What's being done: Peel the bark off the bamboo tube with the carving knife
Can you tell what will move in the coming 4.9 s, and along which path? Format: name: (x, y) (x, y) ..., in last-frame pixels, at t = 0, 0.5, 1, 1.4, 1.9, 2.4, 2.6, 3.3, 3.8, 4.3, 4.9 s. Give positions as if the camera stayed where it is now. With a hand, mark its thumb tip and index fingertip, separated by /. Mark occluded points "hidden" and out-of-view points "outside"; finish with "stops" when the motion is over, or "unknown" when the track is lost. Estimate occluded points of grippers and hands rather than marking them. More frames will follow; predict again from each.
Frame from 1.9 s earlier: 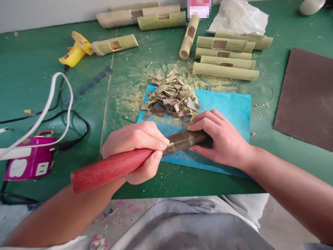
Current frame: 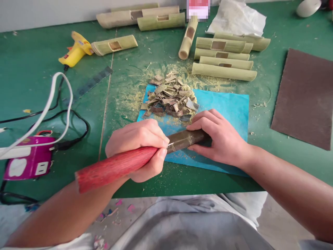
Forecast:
red-handled carving knife: (123, 165) (143, 145) (147, 147) (122, 158) (114, 162) (138, 150) (138, 153) (147, 156) stops
dark unpeeled bamboo tube: (183, 140) (187, 139) (189, 138) (183, 140) (183, 140) (186, 139) (186, 139) (192, 138) stops
left hand: (167, 147)/(169, 153) (183, 149)/(180, 139) (184, 146)/(187, 143) (167, 144)/(169, 150) (165, 146)/(165, 153) (179, 147)/(178, 144) (176, 144)/(179, 146) (184, 157)/(185, 146) (183, 166)/(188, 147) (178, 155)/(186, 147) (185, 154)/(188, 148)

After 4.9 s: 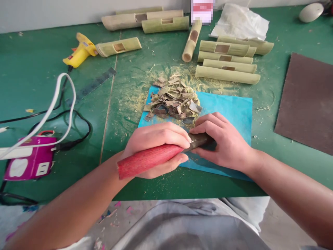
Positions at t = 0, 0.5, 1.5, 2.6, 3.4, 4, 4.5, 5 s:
red-handled carving knife: (152, 158) (123, 164) (149, 154) (124, 167) (152, 153) (152, 154) (131, 169) (150, 152)
dark unpeeled bamboo tube: (194, 142) (185, 143) (191, 142) (184, 143) (191, 142) (191, 142) (185, 143) (190, 142)
left hand: (190, 158)/(193, 152) (170, 151)/(170, 157) (182, 155)/(187, 148) (168, 151)/(171, 154) (188, 155)/(190, 147) (187, 152)/(190, 147) (171, 154)/(172, 160) (187, 151)/(188, 145)

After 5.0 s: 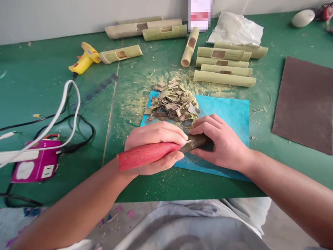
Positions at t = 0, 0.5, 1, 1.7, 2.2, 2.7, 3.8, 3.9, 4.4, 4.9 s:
red-handled carving knife: (151, 153) (131, 172) (152, 154) (138, 177) (153, 156) (137, 163) (140, 177) (138, 178) (150, 154) (154, 156)
left hand: (186, 152)/(187, 146) (169, 153)/(172, 161) (186, 152)/(188, 148) (175, 157)/(179, 164) (188, 154)/(189, 148) (178, 150)/(179, 156) (176, 157)/(181, 164) (174, 158)/(177, 164) (187, 150)/(186, 148) (186, 148)/(188, 150)

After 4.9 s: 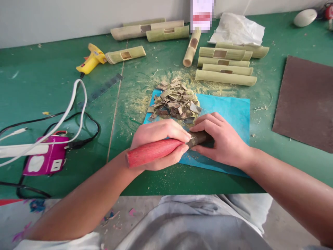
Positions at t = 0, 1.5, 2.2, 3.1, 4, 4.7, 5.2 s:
red-handled carving knife: (157, 150) (152, 156) (130, 152) (151, 153) (157, 155) (138, 171) (156, 149)
dark unpeeled bamboo tube: (195, 140) (192, 140) (185, 142) (192, 140) (195, 141) (186, 142) (193, 141)
left hand: (187, 143)/(189, 145) (182, 144)/(186, 149) (167, 140)/(169, 145) (191, 164)/(187, 146) (193, 157)/(194, 148) (175, 154)/(180, 158) (189, 159)/(192, 143)

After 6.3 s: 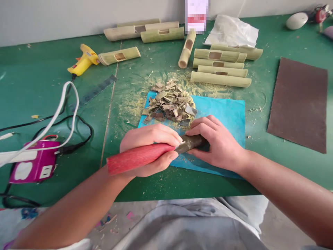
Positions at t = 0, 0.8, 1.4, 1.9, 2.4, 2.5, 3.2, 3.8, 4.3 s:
red-handled carving knife: (144, 156) (150, 162) (142, 159) (152, 163) (144, 157) (147, 154) (144, 173) (140, 162) (145, 159)
left hand: (181, 151)/(180, 148) (184, 155)/(186, 153) (178, 150)/(178, 150) (185, 155)/(186, 153) (182, 153)/(179, 148) (186, 162)/(182, 147) (173, 159)/(177, 161) (174, 161)/(172, 154) (181, 159)/(179, 153)

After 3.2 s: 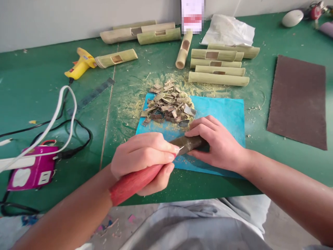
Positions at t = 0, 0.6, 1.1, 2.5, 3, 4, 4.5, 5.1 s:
red-handled carving knife: (143, 177) (139, 166) (144, 163) (122, 175) (118, 169) (142, 163) (145, 162) (140, 167)
left hand: (172, 162)/(176, 164) (173, 164)/(171, 157) (180, 161)/(177, 155) (158, 159)/(158, 162) (150, 158)/(155, 156) (176, 158)/(177, 155) (181, 160)/(179, 154) (174, 159)/(176, 158)

